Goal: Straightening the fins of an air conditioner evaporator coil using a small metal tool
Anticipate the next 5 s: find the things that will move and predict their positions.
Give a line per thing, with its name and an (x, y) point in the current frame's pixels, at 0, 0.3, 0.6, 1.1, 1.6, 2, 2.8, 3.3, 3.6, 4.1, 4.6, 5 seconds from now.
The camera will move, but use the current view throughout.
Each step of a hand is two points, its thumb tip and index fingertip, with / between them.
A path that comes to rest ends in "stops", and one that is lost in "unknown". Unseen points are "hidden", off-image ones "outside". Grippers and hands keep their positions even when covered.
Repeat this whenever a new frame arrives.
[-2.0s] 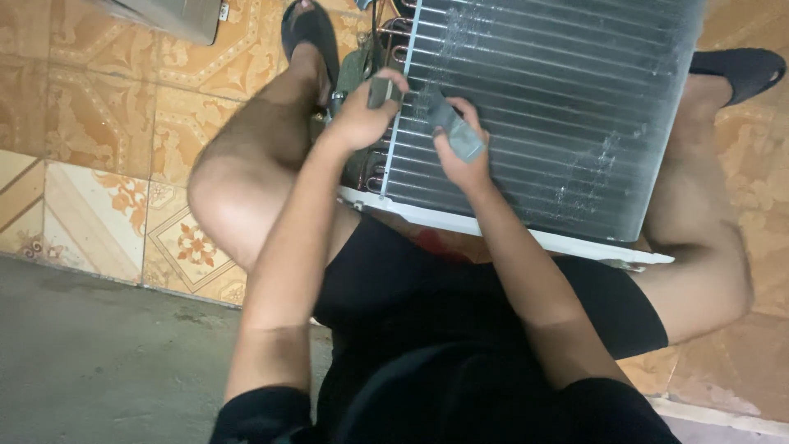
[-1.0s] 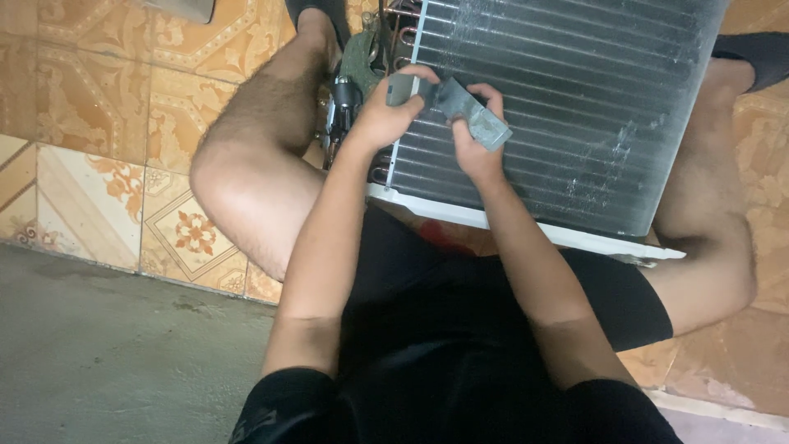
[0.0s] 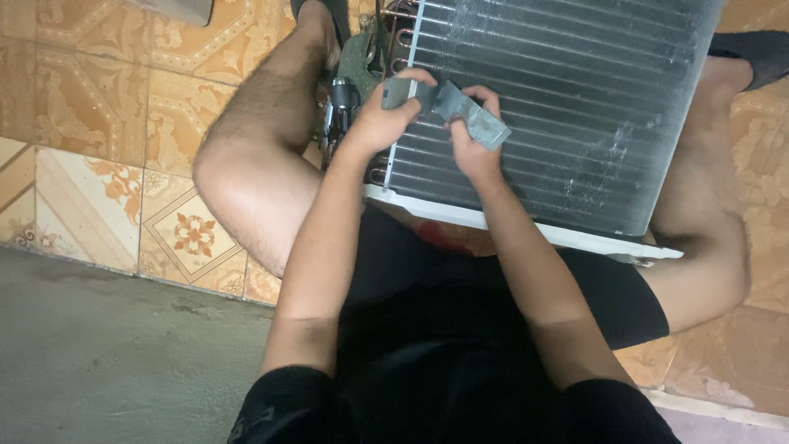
small gray metal scraper with white stripe: (402, 92) (402, 94) (400, 95) (396, 99) (396, 106) stops
left hand: (412, 106)/(434, 84) (410, 109)/(431, 83) (408, 108)/(428, 80) (406, 108)/(421, 83) (412, 112)/(425, 94) (413, 110)/(424, 94) (408, 111)/(423, 91) (409, 111)/(424, 96) (410, 113)/(424, 100) (405, 111)/(417, 93) stops
right hand: (455, 121)/(467, 91) (455, 119)/(467, 92) (454, 114)/(471, 94) (456, 114)/(470, 94) (455, 112)/(468, 95) (457, 112)/(467, 96) (458, 112)/(470, 95) (458, 112)/(470, 92) (459, 115)/(465, 93) (470, 114)/(483, 94) (460, 117)/(472, 95) (459, 117)/(471, 95)

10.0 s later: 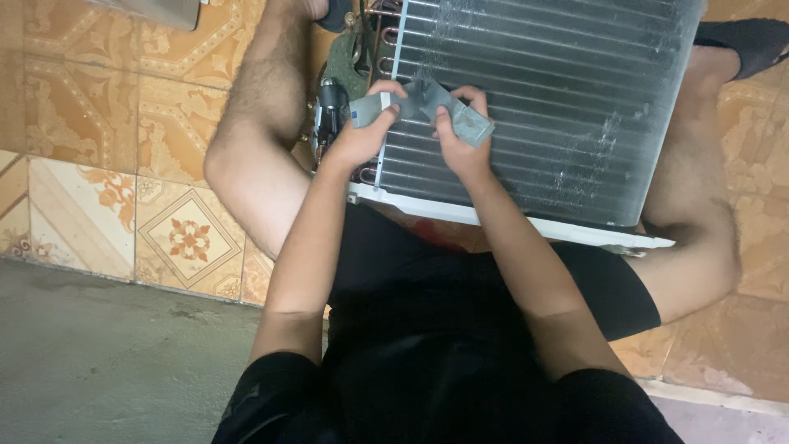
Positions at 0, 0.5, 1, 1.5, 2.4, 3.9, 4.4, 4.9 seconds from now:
left hand: (393, 113)/(404, 99) (391, 112)/(404, 97) (393, 114)/(406, 101) (394, 112)/(406, 98) (392, 98)/(398, 84) (398, 106)/(407, 92) stops

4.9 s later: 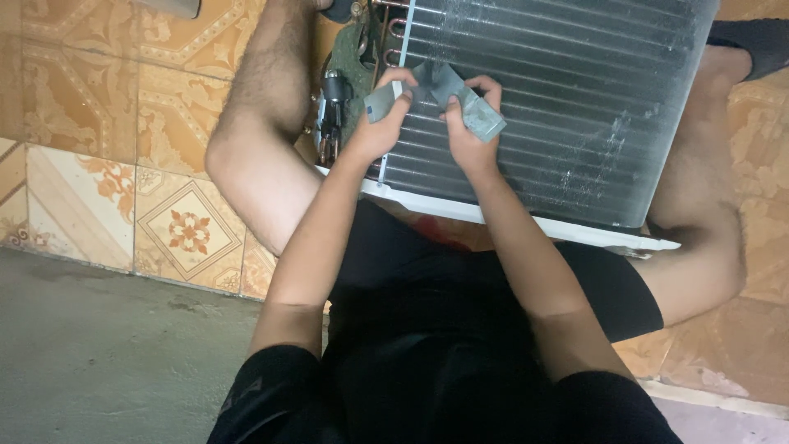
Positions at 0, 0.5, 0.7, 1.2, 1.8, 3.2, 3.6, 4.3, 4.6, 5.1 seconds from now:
left hand: (405, 99)/(413, 86) (404, 99)/(413, 85) (404, 98)/(414, 84) (408, 99)/(414, 90) (391, 91)/(397, 81) (401, 98)/(409, 90) stops

